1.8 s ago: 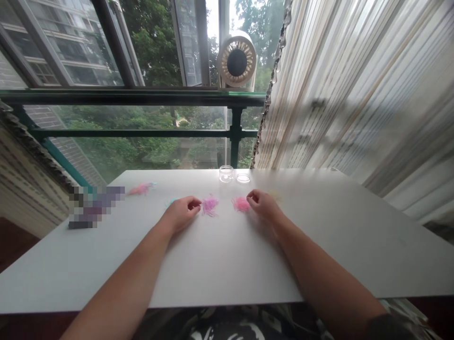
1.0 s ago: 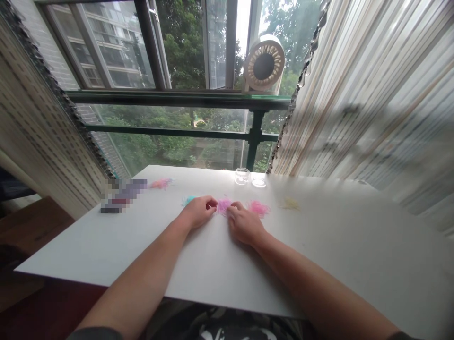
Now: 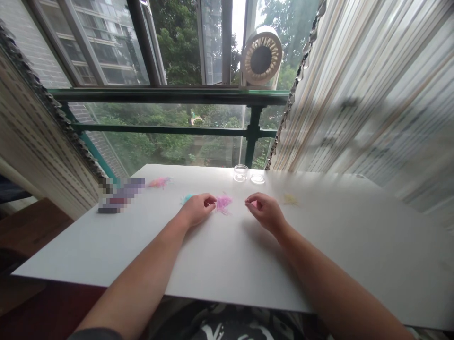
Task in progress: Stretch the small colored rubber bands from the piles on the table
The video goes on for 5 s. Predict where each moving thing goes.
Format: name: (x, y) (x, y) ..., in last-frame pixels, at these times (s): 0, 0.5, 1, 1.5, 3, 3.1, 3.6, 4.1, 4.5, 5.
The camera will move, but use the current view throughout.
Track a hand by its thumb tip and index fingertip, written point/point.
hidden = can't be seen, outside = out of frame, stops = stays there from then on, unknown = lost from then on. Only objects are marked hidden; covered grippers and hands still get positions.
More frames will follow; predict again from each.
left hand: (215, 206)/(216, 204) (216, 206)/(216, 203) (218, 205)/(216, 201) (231, 208)/(229, 193) (213, 207)/(219, 194) (214, 208)/(221, 195) (195, 198)/(201, 187) (172, 196)/(167, 191) (171, 196)/(166, 189) (221, 192)/(225, 192)
right hand: (249, 205)/(247, 205) (265, 199)/(261, 198) (267, 199)/(260, 197) (265, 195)/(260, 194) (240, 219)/(237, 198) (239, 219)/(237, 199) (240, 219)/(237, 204) (238, 223)/(246, 225) (238, 223)/(246, 225) (239, 221)/(242, 223)

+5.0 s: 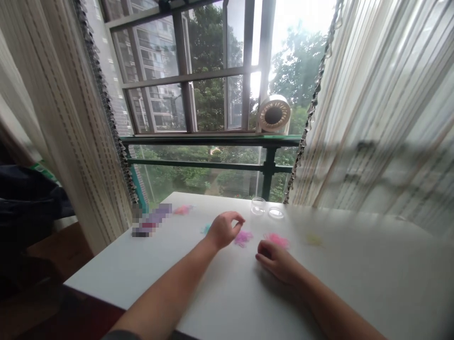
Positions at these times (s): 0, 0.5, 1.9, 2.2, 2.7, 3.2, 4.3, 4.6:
small pink rubber band: (243, 221) (256, 242) (258, 245) stops
left hand: (241, 223)/(245, 224) (253, 242)/(256, 239) (256, 246)/(259, 242) (256, 245)/(258, 244) stops
right hand: (259, 257)/(262, 260) (260, 248)/(261, 248) (262, 249)/(263, 252) (262, 249)/(263, 252) (265, 247)/(263, 247) (264, 247)/(264, 248) stops

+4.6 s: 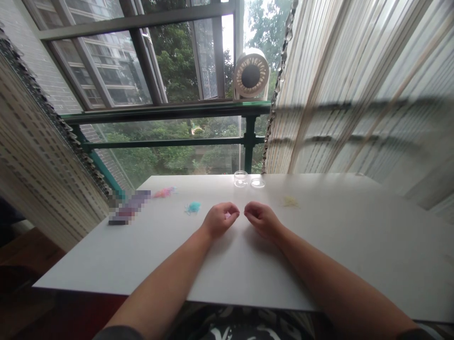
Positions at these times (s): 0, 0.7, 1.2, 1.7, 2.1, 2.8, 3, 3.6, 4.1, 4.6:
small pink rubber band: (242, 213) (257, 202) (264, 203) (263, 203) hidden hidden hidden hidden hidden hidden
left hand: (237, 214)/(239, 216) (234, 210)/(235, 208) (233, 210)/(234, 208) (233, 210)/(234, 209) (234, 211)/(235, 210) (234, 211)/(236, 210) (233, 211)/(235, 209) (183, 195)/(187, 192) (178, 200)/(182, 194) (176, 198)/(180, 193)
right hand: (248, 215)/(247, 218) (260, 205)/(258, 205) (267, 204)/(264, 205) (266, 204)/(263, 205) (266, 204)/(263, 206) (266, 203)/(265, 206) (259, 204)/(266, 211) (240, 229)/(241, 232) (239, 229)/(240, 231) (240, 228)/(239, 229)

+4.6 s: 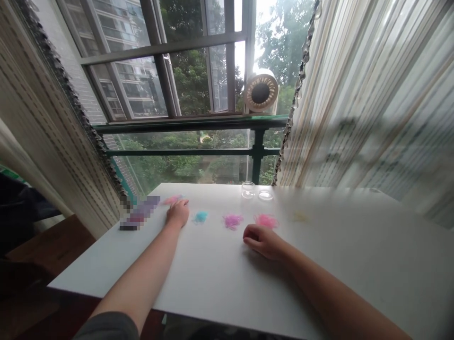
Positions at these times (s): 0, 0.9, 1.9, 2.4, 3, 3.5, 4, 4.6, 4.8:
small teal rubber band: hidden (228, 206) (249, 222) (251, 224) (247, 223) (249, 224) stops
left hand: (184, 206)/(188, 201) (226, 209)/(229, 206) (250, 225)/(248, 220) (248, 227)/(249, 221) (245, 224)/(247, 222) (246, 224)/(248, 223) (246, 223)/(247, 225) (248, 228)/(249, 225) (248, 229)/(248, 230)
right hand: (247, 242)/(247, 242) (248, 238)/(249, 240) (255, 227)/(252, 228) (256, 227)/(254, 227) (252, 231)/(250, 224) (253, 227)/(253, 230) (252, 227)/(253, 229) (254, 228)/(254, 231) (253, 229)/(254, 233)

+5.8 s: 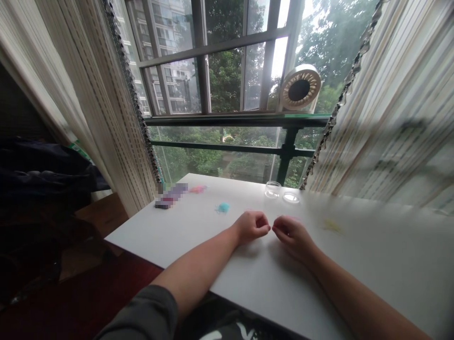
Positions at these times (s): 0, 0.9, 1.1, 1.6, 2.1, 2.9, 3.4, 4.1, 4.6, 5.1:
small teal rubber band: (272, 229) (269, 230) (269, 230) (268, 227) (267, 227) (219, 204) (221, 204) hidden hidden hidden
left hand: (269, 229)/(267, 229) (266, 230)/(266, 230) (266, 231)/(265, 231) (262, 227)/(261, 227) (264, 229)/(263, 229) (218, 205)/(218, 206) (219, 205)/(221, 205) (200, 200)/(201, 193) (208, 195)/(205, 193) (210, 196)/(209, 192)

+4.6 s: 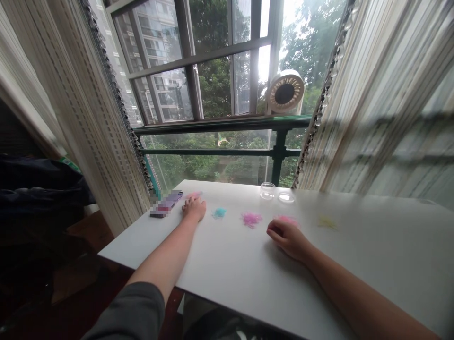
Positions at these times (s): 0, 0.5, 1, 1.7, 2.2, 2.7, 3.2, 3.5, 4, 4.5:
small pale rubber band: hidden (205, 199) (246, 208) (269, 221) (270, 221) (273, 221) stops
left hand: (204, 201)/(202, 199) (206, 202)/(205, 198) (245, 210)/(246, 209) (264, 222)/(268, 221) (268, 221)/(270, 218) (272, 223)/(271, 215) (271, 222)/(271, 220) stops
right hand: (269, 233)/(270, 237) (269, 233)/(272, 237) (269, 232)/(268, 231) (273, 225)/(271, 225) (274, 225)/(274, 228) (275, 223)/(276, 226) (275, 222)/(275, 225) (276, 220)/(277, 223) (278, 219)/(278, 223) (278, 223)/(277, 222)

